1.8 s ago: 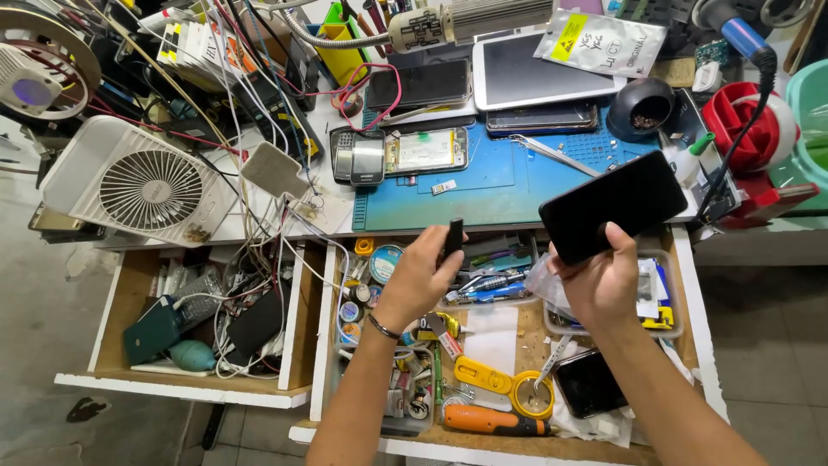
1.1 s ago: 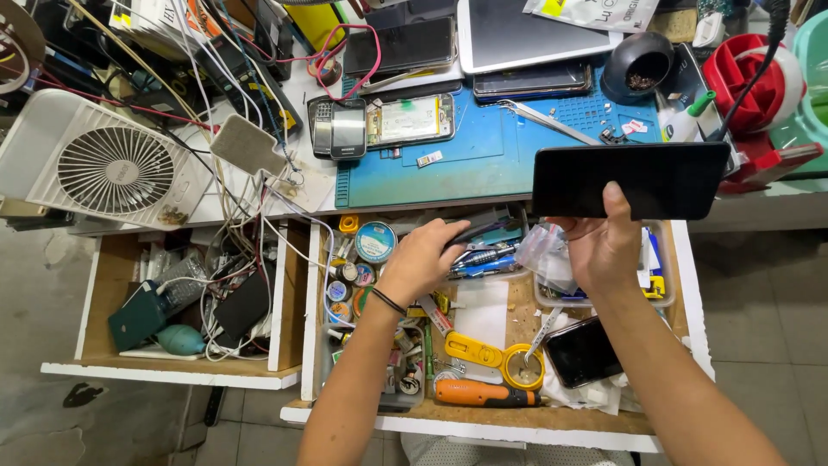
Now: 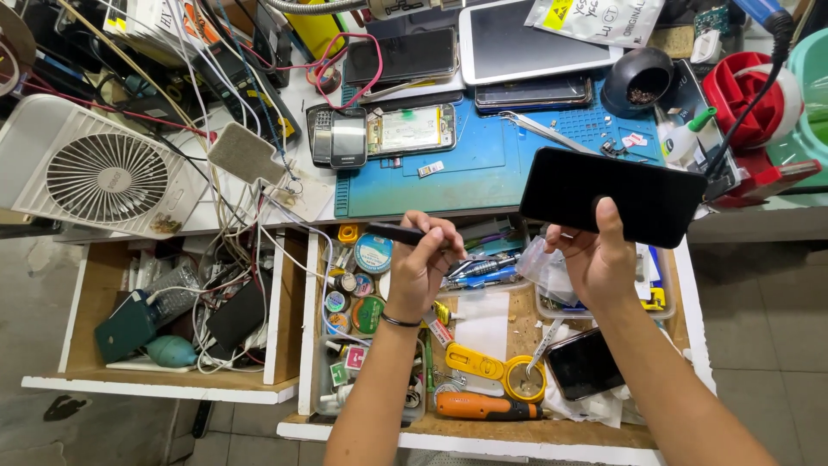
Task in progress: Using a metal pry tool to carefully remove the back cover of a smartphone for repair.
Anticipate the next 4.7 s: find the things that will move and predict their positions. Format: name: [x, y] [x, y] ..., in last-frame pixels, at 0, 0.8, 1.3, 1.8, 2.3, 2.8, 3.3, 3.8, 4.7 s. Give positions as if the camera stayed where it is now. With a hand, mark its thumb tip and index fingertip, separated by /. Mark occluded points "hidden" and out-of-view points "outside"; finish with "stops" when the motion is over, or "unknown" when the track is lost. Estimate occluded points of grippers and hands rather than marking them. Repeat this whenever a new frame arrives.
black smartphone: [612, 197] [517, 239] [534, 291] [606, 224] [618, 228] [559, 242] [571, 251] [523, 299] [517, 295]
flat metal pry tool with red and white label: [439, 331] [439, 331] [439, 331] [439, 331] [439, 331] [434, 293] [429, 252] [417, 231] [415, 232]
black pen-shaped tool: [401, 234] [409, 251] [448, 268] [432, 231] [459, 258] [465, 261] stops
left hand: [439, 229]/[427, 227] [447, 242]/[455, 236] [486, 267]/[488, 271] [434, 240]/[436, 234] [442, 256]/[440, 231] [428, 333]/[447, 324] [410, 299]/[413, 298] [419, 232]/[431, 239] [432, 228]/[446, 225]
right hand: [607, 205]/[567, 207] [566, 267]/[501, 240] [531, 258]/[482, 298] [649, 191]/[581, 168] [657, 212]/[597, 181] [569, 227]/[542, 187] [575, 243]/[551, 189] [516, 286]/[499, 280] [507, 283]/[488, 277]

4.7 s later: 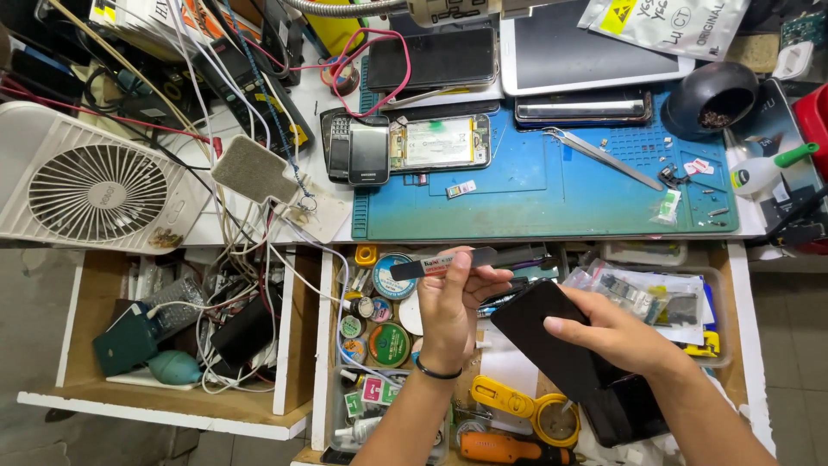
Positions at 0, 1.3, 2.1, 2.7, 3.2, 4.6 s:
black smartphone: [559, 339] [557, 350] [545, 321] [556, 317] [557, 314] [545, 336]
flat metal pry tool with red and white label: [444, 263] [474, 317] [453, 290] [468, 311] [471, 319] [452, 282]
left hand: [464, 258]/[479, 255] [527, 308]/[524, 302] [485, 284]/[494, 263] [501, 305]/[514, 288] [515, 314]/[523, 300] [493, 281]/[491, 266]
right hand: [548, 326]/[524, 314] [553, 341]/[527, 328] [550, 331]/[523, 312] [554, 331]/[532, 301] [558, 327]/[533, 300] [551, 343]/[527, 327]

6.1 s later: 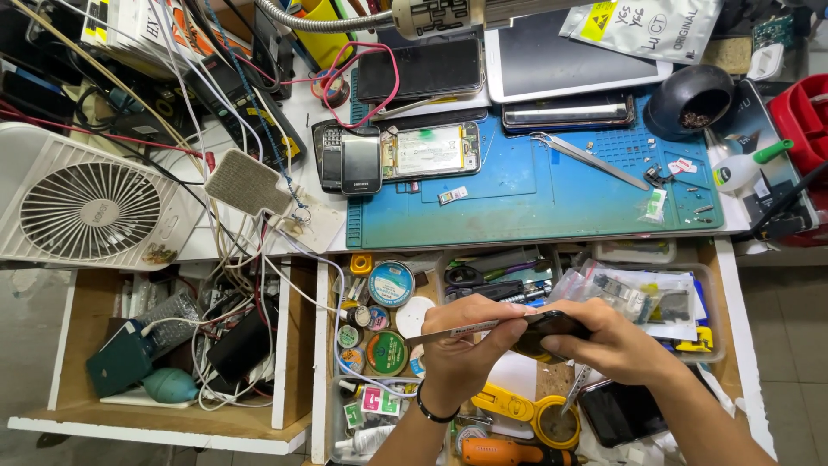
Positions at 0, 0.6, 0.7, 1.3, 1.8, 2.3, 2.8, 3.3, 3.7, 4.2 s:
black smartphone: [550, 331] [550, 331] [547, 334] [549, 344] [553, 346] [553, 354] [554, 349] [551, 339] [548, 334] [549, 344]
flat metal pry tool with red and white label: [468, 329] [468, 329] [468, 331] [479, 357] [489, 367] [488, 364] [489, 355] [484, 373] [483, 367] [481, 360]
left hand: [523, 322]/[523, 313] [522, 322]/[522, 313] [523, 322]/[522, 315] [530, 327]/[528, 325] [532, 333]/[534, 326] [527, 323]/[526, 321] [530, 321]/[529, 316] [519, 340]/[527, 326] [518, 327]/[527, 320] [521, 316]/[525, 314]
right hand: [545, 342]/[521, 323] [544, 341]/[518, 318] [543, 344]/[517, 323] [537, 345]/[530, 344] [537, 343]/[538, 348] [530, 346]/[535, 349] [532, 338]/[541, 340] [540, 342]/[529, 322] [538, 334]/[530, 316] [536, 337]/[536, 322]

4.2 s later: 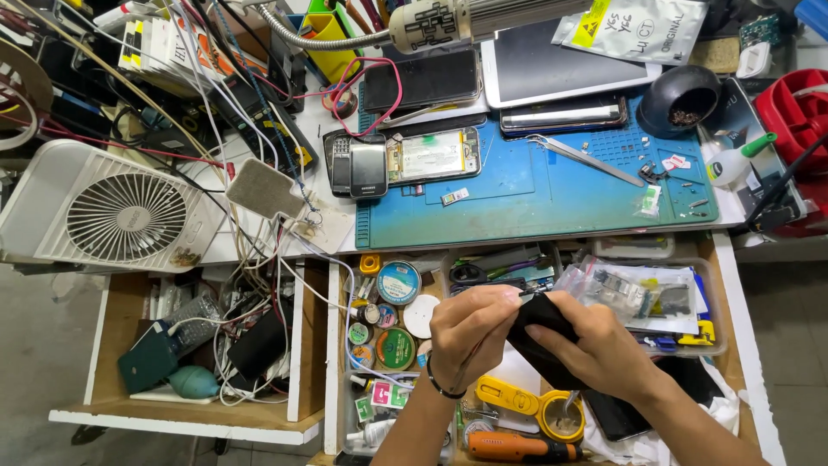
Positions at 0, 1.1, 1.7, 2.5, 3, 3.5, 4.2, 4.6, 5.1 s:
black smartphone: [546, 339] [552, 337] [560, 331] [552, 323] [529, 253] [601, 262] [586, 258] stops
flat metal pry tool with red and white label: [476, 349] [487, 340] [498, 381] [505, 356] [469, 316] [561, 362] [565, 360] stops
left hand: [513, 309]/[516, 305] [521, 315]/[521, 305] [529, 352]/[531, 337] [536, 321]/[536, 293] [477, 284]/[460, 282] [557, 317]/[546, 309] stops
right hand: [533, 332]/[533, 319] [538, 330]/[536, 313] [546, 343]/[538, 317] [548, 333]/[535, 306] [622, 260]/[651, 206] [600, 277]/[653, 209] [565, 313]/[594, 225] [573, 317]/[578, 232] [574, 313]/[579, 231]

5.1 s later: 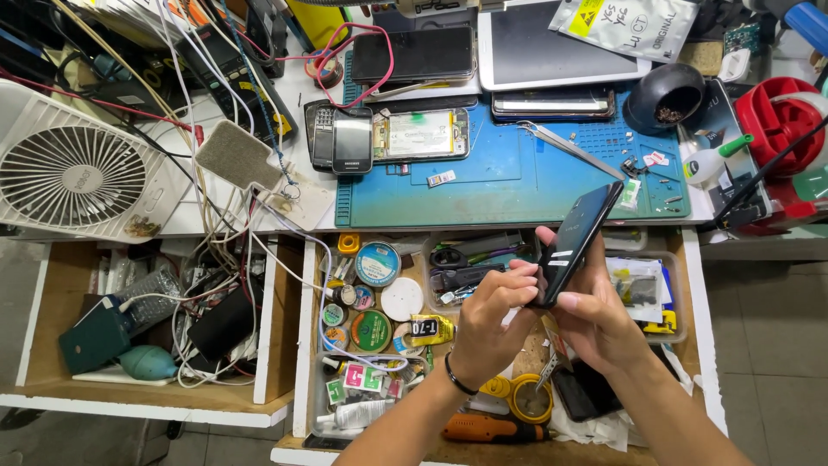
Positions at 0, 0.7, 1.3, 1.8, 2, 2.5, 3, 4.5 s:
black smartphone: [577, 245] [594, 264] [614, 269] [621, 270] [620, 265] [609, 261] [605, 252] [572, 248]
flat metal pry tool with red and white label: [552, 343] [546, 354] [551, 365] [511, 363] [480, 333] [494, 337] [511, 332] [522, 361]
left hand: [537, 301]/[533, 294] [539, 309]/[548, 320] [573, 331]/[581, 337] [540, 327]/[540, 317] [513, 307]/[512, 300] [512, 301]/[524, 309] [552, 318]/[555, 288] [558, 330]/[548, 299]
right hand: [562, 298]/[569, 218] [607, 268]/[579, 242] [636, 264]/[596, 246] [632, 266]/[612, 252] [617, 268]/[616, 249] [621, 255]/[603, 244] [589, 263]/[618, 214] [562, 311]/[550, 247]

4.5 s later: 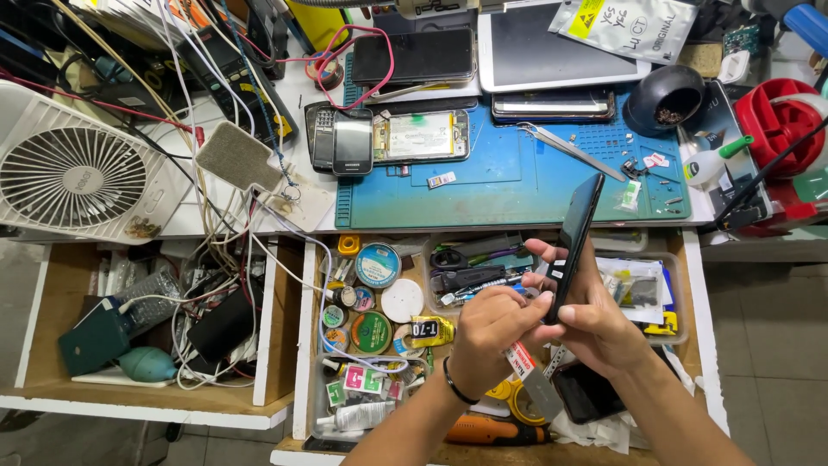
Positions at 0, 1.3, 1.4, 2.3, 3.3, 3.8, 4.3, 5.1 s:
black smartphone: [573, 249] [520, 254] [495, 274] [568, 268] [553, 297] [557, 307] [563, 311] [569, 295]
flat metal pry tool with red and white label: [523, 362] [483, 353] [436, 336] [535, 319] [460, 281] [450, 281] [480, 311] [484, 329]
left hand: [559, 331]/[549, 300] [500, 305]/[495, 283] [448, 286]/[447, 289] [536, 326]/[546, 263] [481, 288]/[514, 268] [482, 273]/[491, 252] [521, 298]/[524, 286] [523, 301]/[525, 296]
right hand: [563, 312]/[551, 248] [555, 316]/[529, 248] [529, 316]/[568, 240] [550, 277]/[598, 206] [574, 256]/[556, 256] [576, 263]/[556, 263] [581, 263]/[556, 261] [583, 273]/[567, 262]

